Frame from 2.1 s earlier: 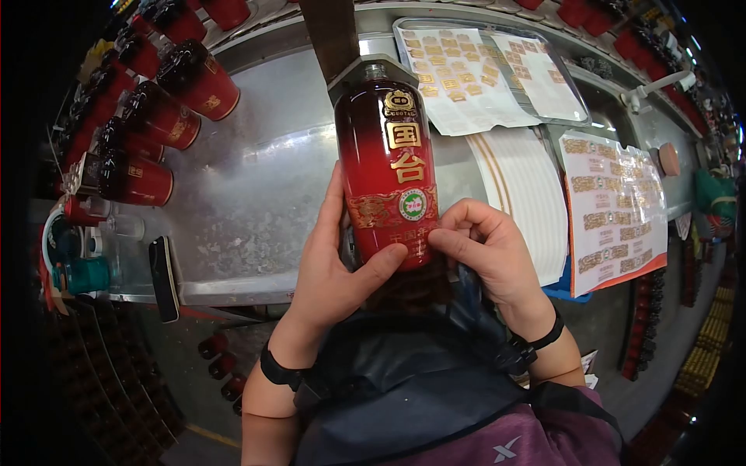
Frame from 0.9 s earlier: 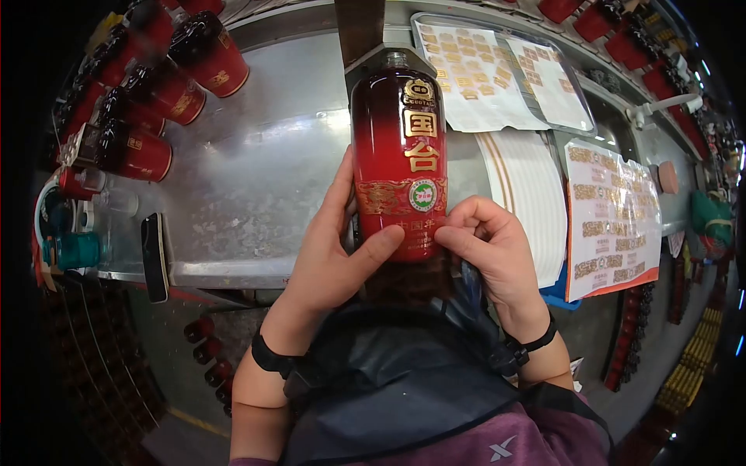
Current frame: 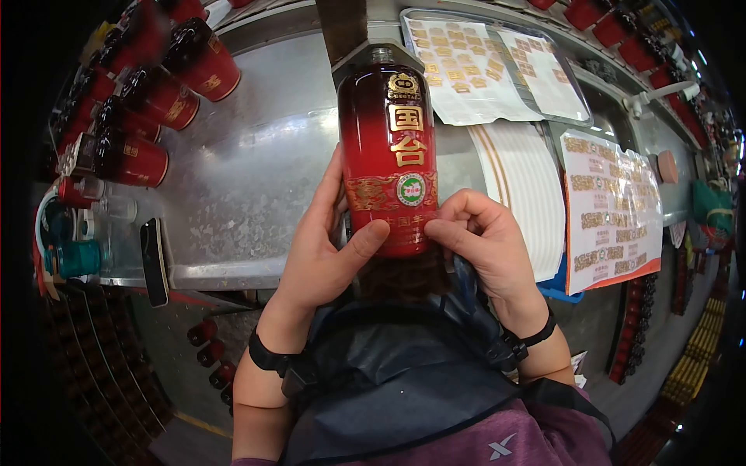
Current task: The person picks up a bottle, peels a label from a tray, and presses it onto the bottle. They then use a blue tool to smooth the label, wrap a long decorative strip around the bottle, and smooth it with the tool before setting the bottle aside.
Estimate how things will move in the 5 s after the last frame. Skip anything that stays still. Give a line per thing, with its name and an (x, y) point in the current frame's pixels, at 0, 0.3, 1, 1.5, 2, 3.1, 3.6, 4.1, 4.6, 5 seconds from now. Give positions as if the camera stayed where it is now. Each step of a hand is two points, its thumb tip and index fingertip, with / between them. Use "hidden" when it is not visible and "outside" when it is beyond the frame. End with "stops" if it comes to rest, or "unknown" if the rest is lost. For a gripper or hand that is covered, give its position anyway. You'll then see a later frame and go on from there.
left hand: (390, 225)/(348, 146) (391, 223)/(354, 149) (385, 216)/(352, 149) (381, 212)/(353, 149) (388, 215)/(357, 151) (389, 215)/(357, 152) (385, 210)/(358, 152) (382, 210)/(350, 150) (386, 212)/(352, 150) (373, 210)/(358, 156)
right hand: (428, 226)/(437, 226) (436, 218)/(439, 215) (429, 227)/(429, 189) (430, 227)/(425, 191) (430, 226)/(423, 191) unknown

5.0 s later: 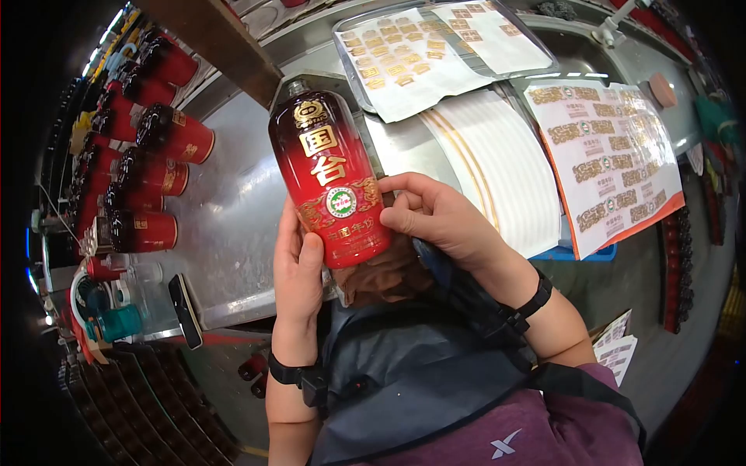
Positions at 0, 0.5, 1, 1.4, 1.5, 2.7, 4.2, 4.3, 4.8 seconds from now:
red and black liquor bottle with gold lettering: (329, 175) (328, 175) (327, 174) (328, 176) (327, 177) (310, 187) (319, 181) stops
blue plastic scraper: hidden hidden hidden (437, 221) (439, 210) (349, 225) (414, 201) (421, 216) (432, 172)
left hand: (308, 230)/(308, 182) (324, 232)/(303, 180) (350, 242)/(302, 178) (363, 269)/(297, 183) (372, 278)/(290, 185) (360, 254)/(281, 189) (365, 254)/(279, 186) stops
right hand: (380, 214)/(375, 192) (375, 226)/(374, 196) (374, 225)/(374, 194) (420, 166)/(396, 179) (437, 155)/(407, 170) (357, 241)/(332, 220) (415, 230)/(399, 204) (415, 224)/(409, 198) (421, 179)/(419, 153)

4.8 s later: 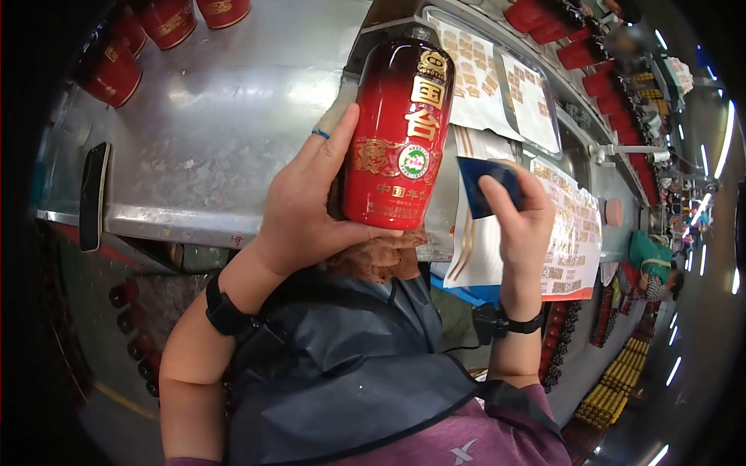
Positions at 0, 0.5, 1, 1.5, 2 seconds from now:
blue plastic scraper: (486, 186) (459, 186) (464, 188) (512, 202) hidden
left hand: (389, 227)/(357, 102) (392, 224)/(361, 100) (395, 226)/(361, 100) (395, 224)/(358, 105) (364, 222)/(388, 174)
right hand: (475, 186)/(481, 166) (440, 215)/(442, 174) (451, 200)/(462, 165) (508, 202)/(517, 181) (458, 298)/(470, 282)

